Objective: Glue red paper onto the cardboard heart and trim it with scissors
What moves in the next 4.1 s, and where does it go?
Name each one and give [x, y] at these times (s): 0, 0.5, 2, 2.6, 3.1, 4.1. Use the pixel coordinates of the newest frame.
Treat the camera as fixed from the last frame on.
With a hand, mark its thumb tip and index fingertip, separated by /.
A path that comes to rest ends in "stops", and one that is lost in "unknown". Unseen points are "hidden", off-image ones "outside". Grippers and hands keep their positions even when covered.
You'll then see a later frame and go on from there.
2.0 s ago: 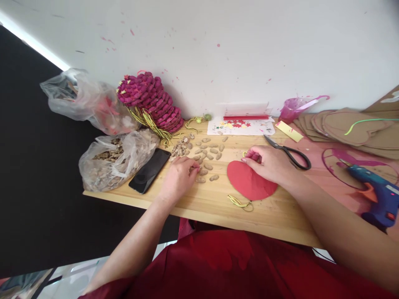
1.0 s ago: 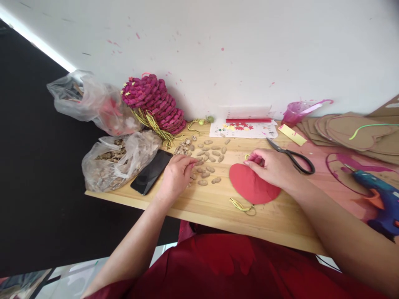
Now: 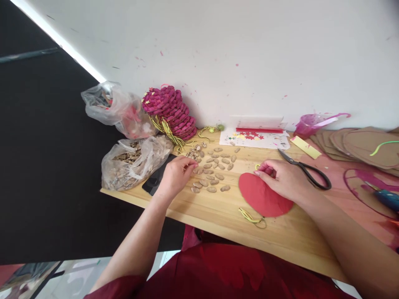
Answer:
left hand: [195, 166]/[198, 166] [202, 165]/[209, 163] [191, 159]/[193, 157] [198, 166]/[199, 165] [197, 165]/[198, 165] [198, 156]/[200, 156]

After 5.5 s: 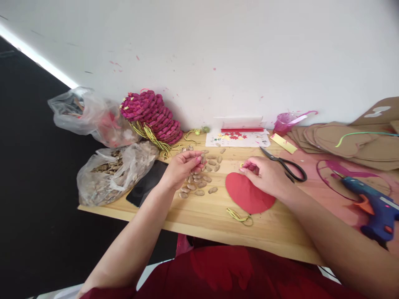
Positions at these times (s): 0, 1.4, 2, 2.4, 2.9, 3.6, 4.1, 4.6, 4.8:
dark peanut shell piece: [202, 160] [235, 173] [235, 174] [235, 174] [232, 175] [182, 145] [58, 90] hidden hidden
left hand: [205, 158]/[203, 154] [236, 173]/[234, 170] [235, 175]/[234, 171] [236, 175]/[234, 172] [232, 172]/[232, 169] [185, 145]/[181, 142] [67, 88]/[68, 91] [182, 152]/[189, 146] [183, 152]/[187, 146]
right hand: [243, 168]/[245, 170] [241, 174]/[236, 172] [241, 176]/[237, 174] [241, 175]/[240, 174] [237, 173]/[236, 170] [238, 169]/[236, 169] [240, 168]/[238, 169] [244, 163]/[245, 164] [243, 164]/[244, 167]

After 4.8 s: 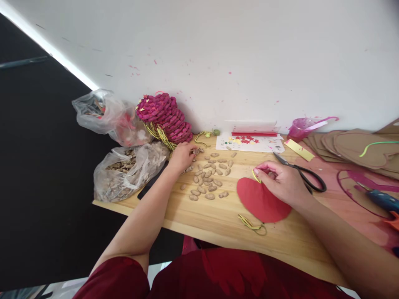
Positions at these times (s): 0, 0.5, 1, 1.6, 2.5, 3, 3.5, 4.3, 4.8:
left hand: [193, 154]/[197, 148] [198, 154]/[198, 154] [200, 157]/[201, 156] [198, 156]/[199, 154] [202, 150]/[205, 150] [206, 148]/[206, 148] [195, 154]/[198, 150] [202, 153]/[204, 153] [183, 148]/[186, 147]

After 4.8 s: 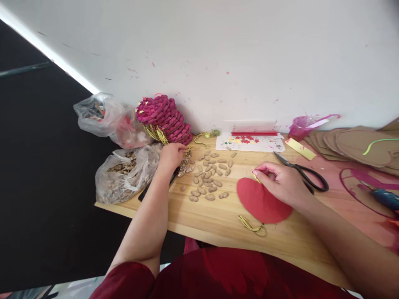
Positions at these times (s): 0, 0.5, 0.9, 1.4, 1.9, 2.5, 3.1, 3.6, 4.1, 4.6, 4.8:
peanut shell fragment: hidden hidden hidden hidden [202, 148] [95, 100] hidden hidden hidden hidden hidden
left hand: [183, 149]/[185, 148] [194, 150]/[197, 148] [195, 152]/[198, 149] [178, 140]/[183, 137] [200, 150]/[207, 150] [102, 100]/[100, 96] [192, 156]/[196, 155] [201, 153]/[202, 151] [191, 149]/[193, 146] [189, 161]/[193, 155] [188, 158]/[192, 156]

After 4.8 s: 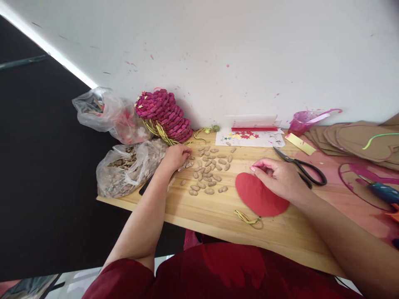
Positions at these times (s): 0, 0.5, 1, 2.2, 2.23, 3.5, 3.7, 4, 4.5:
peanut shell fragment: hidden hidden hidden [159, 129] [138, 120] hidden hidden hidden hidden
peanut shell fragment: hidden hidden hidden hidden hidden [194, 153] [191, 147] [63, 99] hidden
left hand: [187, 154]/[192, 151] [190, 155]/[195, 151] [197, 157]/[200, 155] [157, 129]/[159, 127] [137, 120]/[140, 116] [193, 153]/[197, 152] [191, 148]/[192, 145] [71, 103]/[66, 99] [175, 143]/[177, 143]

